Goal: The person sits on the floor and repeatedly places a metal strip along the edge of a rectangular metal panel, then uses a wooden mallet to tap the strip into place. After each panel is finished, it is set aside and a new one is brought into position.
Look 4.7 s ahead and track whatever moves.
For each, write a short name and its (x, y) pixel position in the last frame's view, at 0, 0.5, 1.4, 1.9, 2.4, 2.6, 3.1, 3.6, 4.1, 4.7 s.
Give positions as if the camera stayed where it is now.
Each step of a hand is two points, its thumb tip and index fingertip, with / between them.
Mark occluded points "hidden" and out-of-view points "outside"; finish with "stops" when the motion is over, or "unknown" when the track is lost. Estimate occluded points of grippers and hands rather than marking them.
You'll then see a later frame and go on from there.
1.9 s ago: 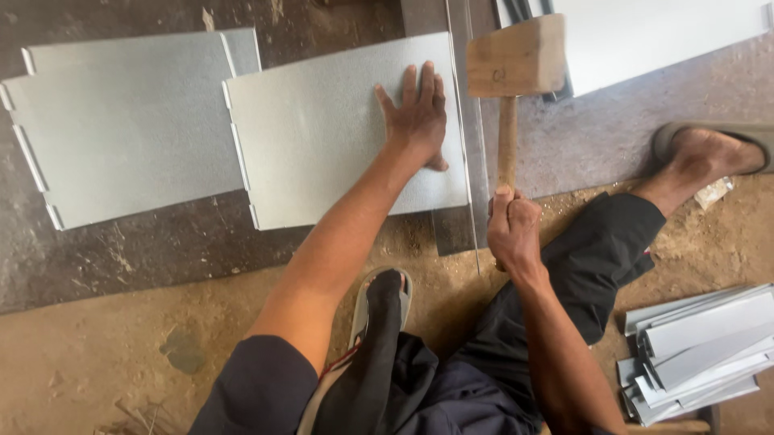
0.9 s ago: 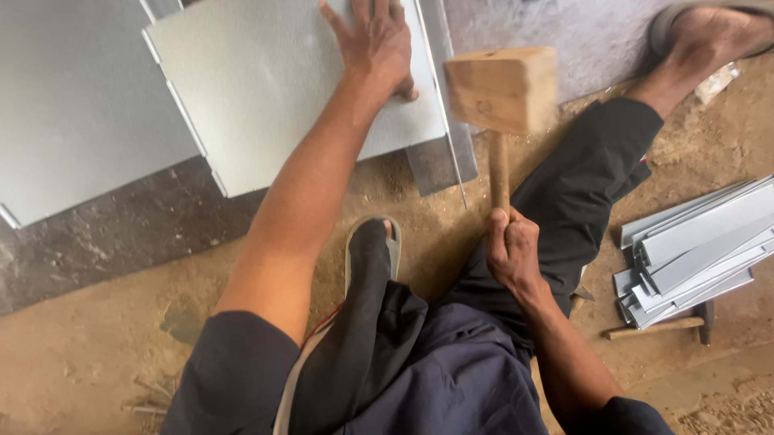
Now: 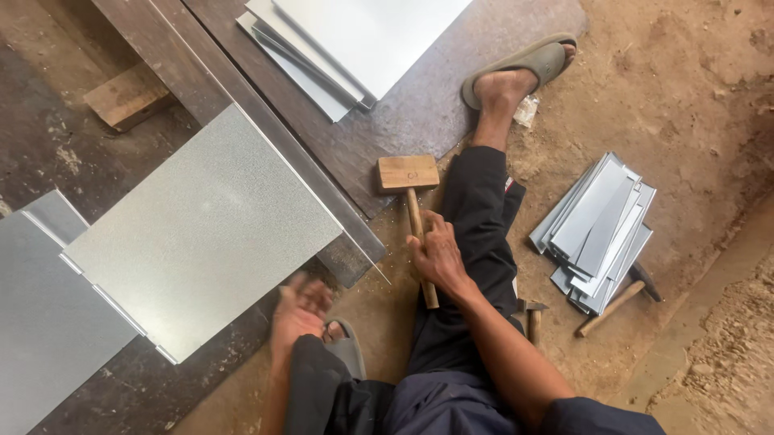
thin metal rod: (276, 152) (282, 190) (293, 258) (356, 244) (459, 147) (450, 173) (403, 233) (326, 193) (281, 161) (273, 160)
rectangular metal panel: (203, 232) (130, 194) (204, 196) (215, 187) outside outside outside stops
rectangular metal panel: (373, 30) (373, 30) (373, 30) (373, 30) (373, 30) (373, 30) (373, 30) (373, 30) (373, 30) (355, 23)
left hand: (290, 288)/(306, 279) (225, 270)/(204, 259) (305, 274)/(318, 271) (225, 267)/(216, 251) (36, 351)/(32, 338) (48, 323)/(71, 287) (269, 241)/(272, 218) (324, 186)/(336, 171) (308, 189)/(286, 165) (334, 194)/(315, 165)
right hand: (408, 242)/(424, 252) (410, 243)/(411, 235) (337, 218)/(358, 211) (360, 238)/(388, 246) (540, 208)/(547, 227) (530, 218)/(535, 240) (473, 197)/(501, 211) (353, 270)/(352, 255) (370, 265)/(381, 285) (344, 81)/(353, 77)

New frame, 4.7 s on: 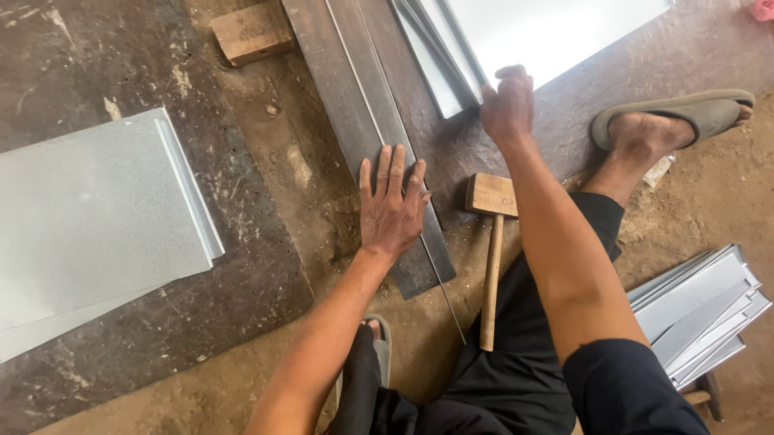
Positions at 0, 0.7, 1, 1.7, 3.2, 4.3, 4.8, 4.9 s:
wooden mallet: (498, 219) (498, 219) (498, 219) (498, 219) (499, 219) (462, 273) (461, 256) (491, 255)
thin metal rod: (386, 145) (428, 249) (427, 242) (411, 171) (396, 154) stops
rectangular metal panel: (550, 24) (476, 190) (434, 199) (292, 206) (302, 260) hidden (245, 284) (247, 285)
left hand: (428, 194)/(421, 159) (348, 181)/(359, 154) (365, 187)/(354, 159) (201, 266)/(186, 243) (410, 182)/(408, 159) unknown
right hand: (481, 75)/(491, 74) (493, 168)/(497, 153) (444, 297)/(453, 303) (451, 295)/(450, 322) (483, 254)/(478, 269) (471, 320)/(471, 336) (476, 317)/(474, 338) (489, 315)/(475, 335)

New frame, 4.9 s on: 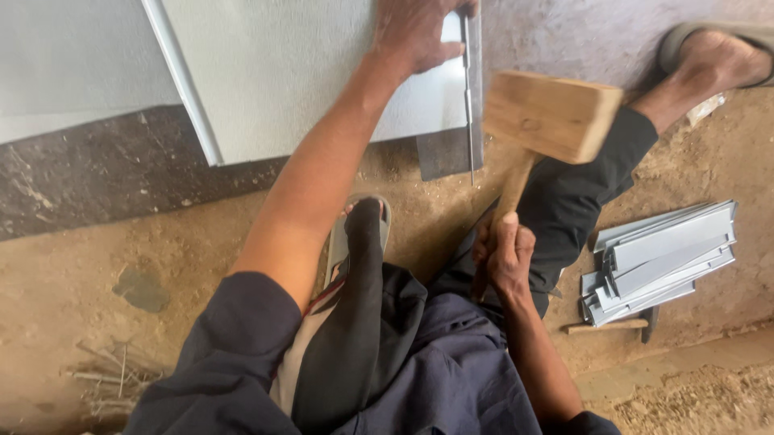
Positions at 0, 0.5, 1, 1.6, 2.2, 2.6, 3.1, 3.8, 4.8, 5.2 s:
wooden mallet: (530, 151) (501, 177) (539, 1) outside outside outside outside outside (508, 43) outside
rectangular metal panel: (308, 60) (307, 60) (306, 31) stops
left hand: (463, 43)/(468, 17) (459, 44)/(466, 11) (472, 48)/outside (470, 46)/outside (471, 44)/outside (473, 44)/outside (474, 43)/outside (443, 56)/outside stops
right hand: (506, 213)/(484, 232) (490, 216)/(479, 239) (512, 109)/(493, 142) (496, 22)/(491, 67) (500, 21)/(486, 66) (511, 15)/(488, 65) (501, 18)/(494, 61) (497, 90)/(493, 129) (495, 140)/(491, 174) (491, 103)/(491, 147)

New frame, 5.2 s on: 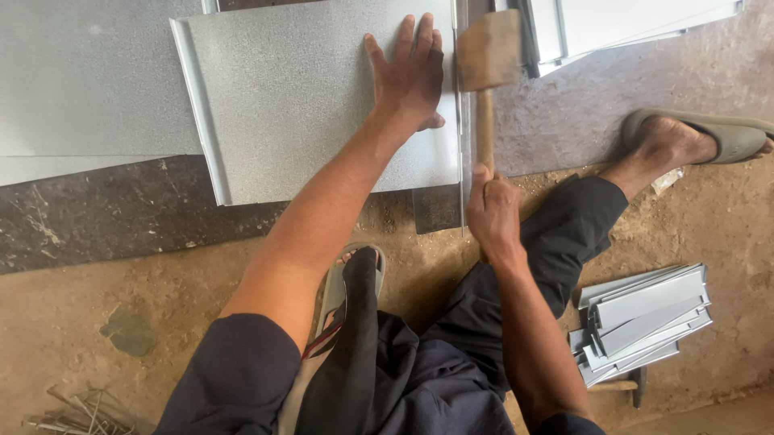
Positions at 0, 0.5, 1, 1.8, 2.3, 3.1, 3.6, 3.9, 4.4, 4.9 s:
wooden mallet: (485, 88) (495, 88) (494, 143) (489, 99) (487, 79) (470, 143) (471, 188) (465, 199) (470, 239) (455, 227)
rectangular metal panel: (321, 99) (318, 102) (318, 100) (319, 99) (322, 96) (324, 98) (239, 69) (350, 69) (347, 132) (340, 117)
left hand: (438, 129)/(433, 33) (434, 135)/(433, 33) (434, 134)/(432, 30) (433, 133)/(431, 29) (433, 133)/(431, 30) (344, 190)/(358, 185) (338, 187)/(341, 173) (415, 186)/(413, 171) (424, 185)/(424, 172) (419, 189)/(420, 177)
right hand: (479, 170)/(480, 207) (502, 165)/(485, 196) (491, 216)/(478, 245) (486, 182)/(480, 210) (486, 164)/(478, 195) (466, 207)/(469, 236) (461, 253)/(453, 268) (457, 260)/(450, 279) (456, 287)/(448, 297) (449, 281)/(443, 292)

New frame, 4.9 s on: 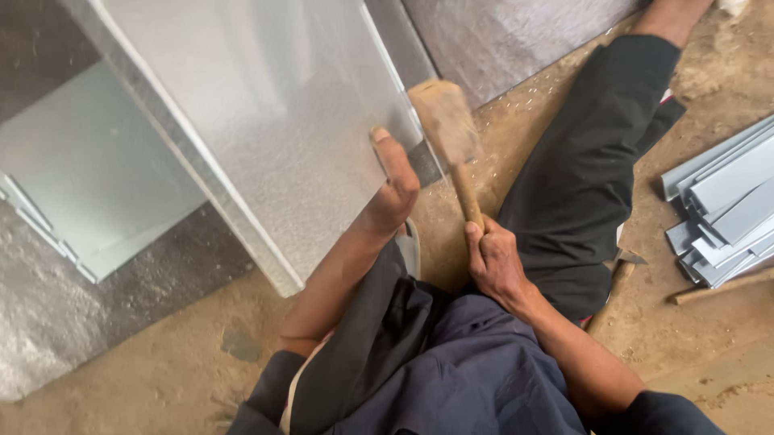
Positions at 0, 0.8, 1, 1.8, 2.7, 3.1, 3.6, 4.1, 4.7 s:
wooden mallet: (458, 162) (422, 109) (429, 113) hidden outside outside outside (443, 62) outside
rectangular metal panel: (266, 109) (272, 89) (270, 106) (348, 59) (312, 83) (302, 85) (221, 107) (288, 104) (288, 104)
left hand: (379, 141)/(372, 129) (379, 142)/(382, 145) (377, 148)/(370, 137) (429, 132)/(323, 105) (393, 138)/(389, 138) (386, 136)/(386, 132) (359, 165)/(349, 156) (370, 183)/(383, 193) (394, 89)/outside
right hand: (469, 219)/(472, 232) (448, 179)/(455, 194) (444, 182)/(456, 201) (455, 173)/(456, 176) (422, 111)/(426, 130) (402, 69)/(414, 97) (438, 74)/(454, 108) (472, 136)/(481, 159) (423, 70)/(441, 100)

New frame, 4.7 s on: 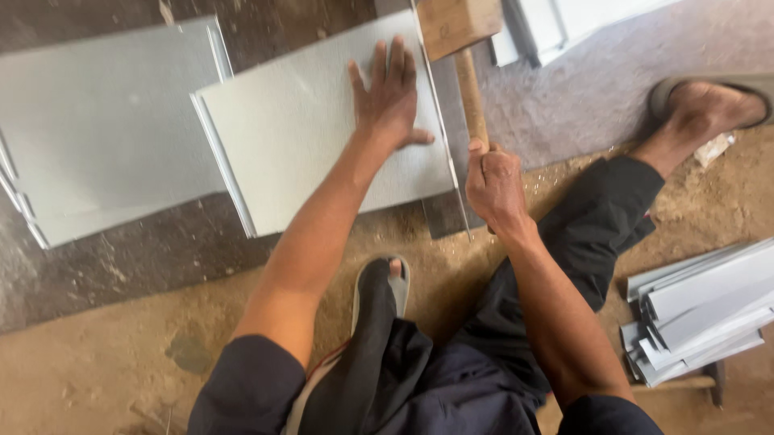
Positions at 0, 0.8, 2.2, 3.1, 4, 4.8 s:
wooden mallet: (462, 51) (479, 186) (521, 171) stops
thin metal rod: (438, 103) (438, 103) hidden (481, 238) (643, 289) (553, 198)
rectangular metal panel: (327, 127) (316, 136) (361, 91) (377, 75) (334, 80) (355, 132)
left hand: (432, 146)/(405, 47) (427, 146)/(404, 81) (427, 194)/(471, 162) (358, 174)/(344, 151) (227, 134)/(220, 106) (238, 89)/(190, 57)
right hand: (470, 142)/(475, 170) (496, 254)/(495, 267) (523, 141)/(532, 151) (465, 228)/(482, 240) (669, 358)/(680, 383) (609, 272)/(611, 288)

